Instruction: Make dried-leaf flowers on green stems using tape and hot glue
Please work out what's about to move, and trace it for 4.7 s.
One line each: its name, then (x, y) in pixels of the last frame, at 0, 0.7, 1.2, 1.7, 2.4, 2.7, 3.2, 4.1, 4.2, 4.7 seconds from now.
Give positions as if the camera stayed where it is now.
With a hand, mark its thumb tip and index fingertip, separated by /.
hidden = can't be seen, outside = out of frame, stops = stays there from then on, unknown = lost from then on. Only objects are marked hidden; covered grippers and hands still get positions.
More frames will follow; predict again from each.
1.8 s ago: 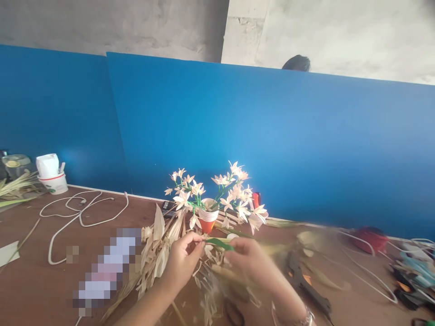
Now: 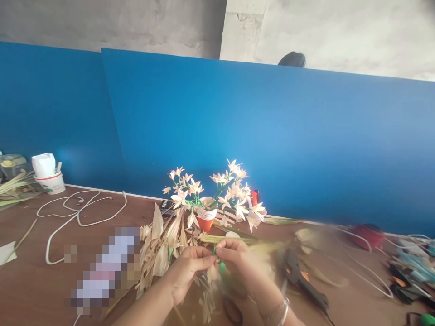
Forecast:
left hand: (218, 257)/(217, 264) (217, 256)/(212, 258) (216, 254)/(212, 257) (217, 258)/(215, 267) (213, 252)/(212, 257) (214, 254)/(212, 253) (214, 257)/(211, 257) stops

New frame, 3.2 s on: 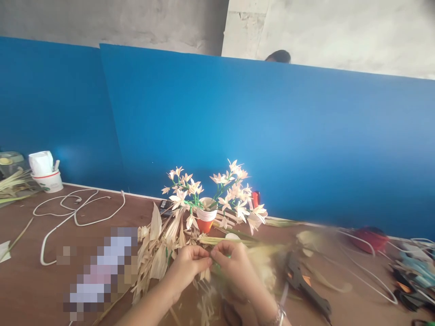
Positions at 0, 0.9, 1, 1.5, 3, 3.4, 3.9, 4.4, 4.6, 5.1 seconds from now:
black hot glue gun: (304, 284) (304, 284) (304, 284) (304, 284) (304, 284) (304, 284) (300, 271) (257, 275) (236, 277) (236, 278)
left hand: (214, 259)/(210, 259) (214, 258)/(211, 261) (214, 258)/(211, 261) (214, 253)/(211, 259) (208, 253)/(209, 258) (210, 254)/(210, 257) (212, 255)/(211, 260) (213, 260)/(212, 267) stops
right hand: (213, 251)/(214, 260) (211, 252)/(213, 259) (212, 251)/(214, 259) (211, 247)/(215, 259) (211, 254)/(214, 259) (227, 250)/(224, 255) (308, 281)/(300, 266) unknown

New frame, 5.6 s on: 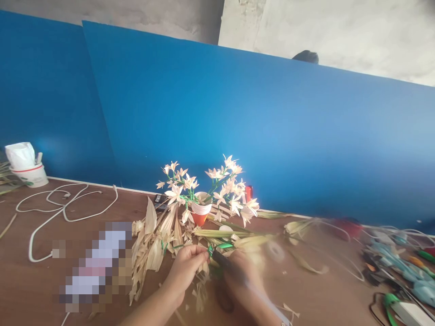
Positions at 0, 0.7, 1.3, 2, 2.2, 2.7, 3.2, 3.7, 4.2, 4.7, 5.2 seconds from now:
green tape strip: (211, 252) (213, 256) (213, 256) (217, 260) (220, 257) (216, 252) (214, 257) (213, 253) (215, 254) (212, 258) (211, 257)
black hot glue gun: (229, 267) (230, 265) (231, 266) (281, 258) (284, 264) (292, 272) stops
left hand: (208, 252)/(209, 259) (209, 252)/(209, 261) (209, 253)/(209, 260) (211, 250)/(210, 256) (212, 250)/(211, 256) (209, 249)/(209, 254) (201, 257)/(207, 262) (203, 260)/(207, 270) (204, 258)/(207, 267) (203, 252)/(213, 251) (202, 249)/(208, 253)
right hand: (227, 269)/(229, 275) (230, 270)/(230, 275) (232, 271)/(230, 275) (279, 268)/(273, 256) (296, 274)/(286, 256) (221, 262)/(216, 253) (228, 265)/(218, 264) (219, 250)/(212, 251) (216, 248)/(218, 256) unknown

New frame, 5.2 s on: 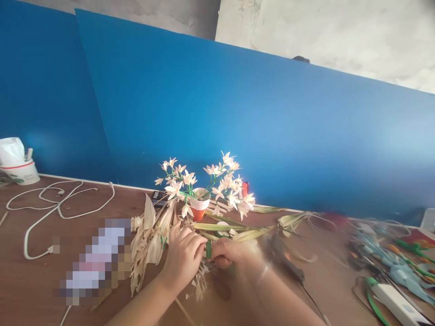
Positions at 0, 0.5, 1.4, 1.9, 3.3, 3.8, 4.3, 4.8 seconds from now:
dried-leaf flower sprig: (203, 255) (201, 249) (202, 259) (201, 255) (197, 248) (200, 253) (201, 260) (199, 250)
green tape strip: (209, 249) (210, 244) (218, 259) (216, 254) (210, 258) (212, 261) (212, 266) (214, 262)
left hand: (201, 242)/(207, 246) (198, 240)/(202, 243) (210, 250)/(211, 252) (208, 241)/(205, 246) (201, 234)/(199, 235) (208, 240)/(207, 243) (212, 247)/(208, 252) (203, 237)/(202, 243)
right hand: (210, 259)/(223, 257) (216, 248)/(216, 252) (208, 241)/(210, 242) (208, 233)/(205, 237) (204, 245)/(208, 249) (206, 238)/(205, 239) (206, 243)/(208, 246) (205, 243)/(209, 247)

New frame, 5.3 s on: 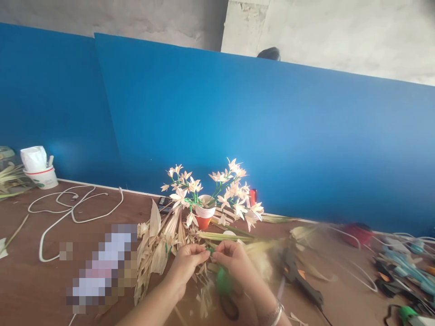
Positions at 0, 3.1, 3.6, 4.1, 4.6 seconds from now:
dried-leaf flower sprig: (207, 264) (202, 256) (199, 250) (201, 253) (206, 259)
green tape strip: (222, 276) (221, 259) (216, 255) (217, 253) (218, 248)
dark-handled scissors: (228, 304) (228, 304) (234, 290) outside (225, 283)
left hand: (212, 251)/(207, 256) (207, 246)/(205, 247) (204, 242)/(203, 241) (204, 244)/(202, 243) (207, 248)/(203, 249)
right hand: (211, 253)/(217, 258) (240, 298)/(234, 295) (243, 293)/(229, 276) outside/(248, 321) (224, 302)/(220, 287)

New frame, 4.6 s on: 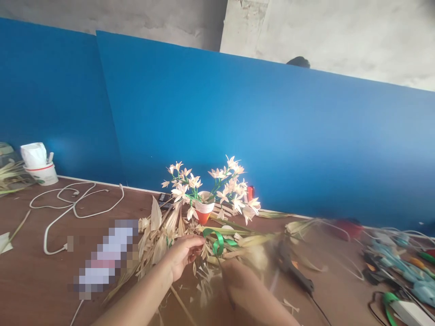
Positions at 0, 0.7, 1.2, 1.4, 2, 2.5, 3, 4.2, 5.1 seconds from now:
dried-leaf flower sprig: (205, 251) (211, 258) (211, 256) (211, 256) (211, 257) (211, 259) (212, 260) (212, 263) (213, 266)
dark-handled scissors: (223, 271) (220, 262) (221, 261) (220, 262) (220, 260) (218, 257) stops
left hand: (206, 241)/(202, 242) (214, 249)/(207, 248) (212, 247)/(208, 246) (210, 243)/(208, 244) (210, 244)/(208, 245) (211, 247)/(209, 246) (213, 247)/(210, 249) (213, 248)/(212, 249) (213, 252)/(213, 253)
right hand: (223, 289)/(219, 276) (216, 277)/(215, 267) (215, 274)/(215, 266) (215, 273)/(215, 265) (215, 273)/(214, 265) (215, 275)/(214, 264) (216, 274)/(215, 265) (230, 275)/(217, 257) (230, 275)/(218, 261)

